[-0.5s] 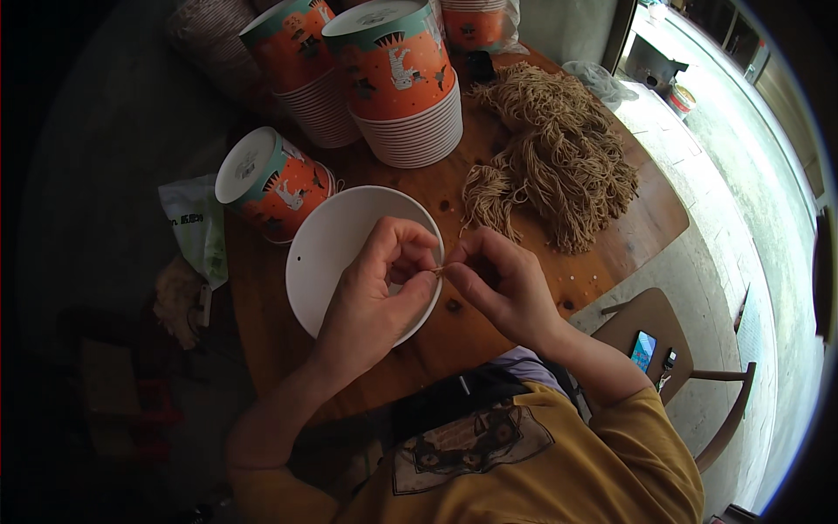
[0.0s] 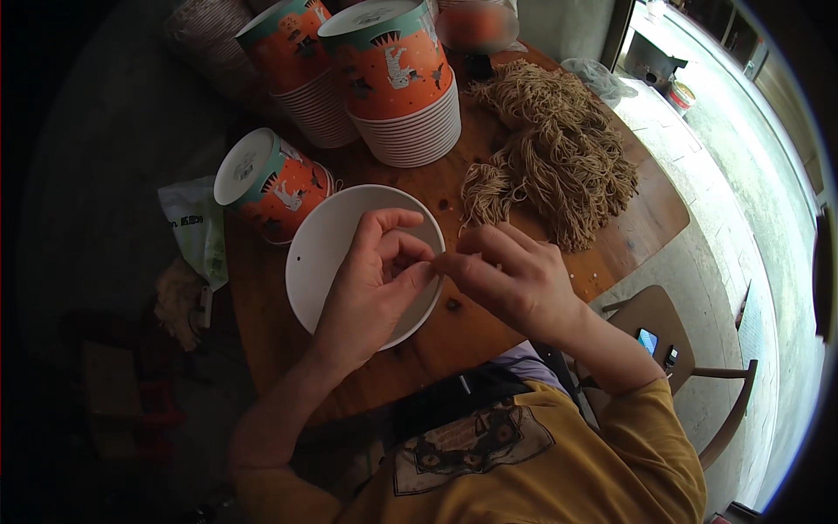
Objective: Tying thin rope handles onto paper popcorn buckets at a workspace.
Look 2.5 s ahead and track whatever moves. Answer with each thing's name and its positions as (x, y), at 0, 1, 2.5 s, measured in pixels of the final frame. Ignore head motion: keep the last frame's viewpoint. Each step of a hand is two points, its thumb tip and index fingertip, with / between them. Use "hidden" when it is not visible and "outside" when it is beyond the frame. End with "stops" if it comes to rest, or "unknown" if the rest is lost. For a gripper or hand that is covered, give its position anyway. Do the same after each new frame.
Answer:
left hand: (431, 263)/(420, 221) (433, 264)/(425, 230) (431, 266)/(431, 240)

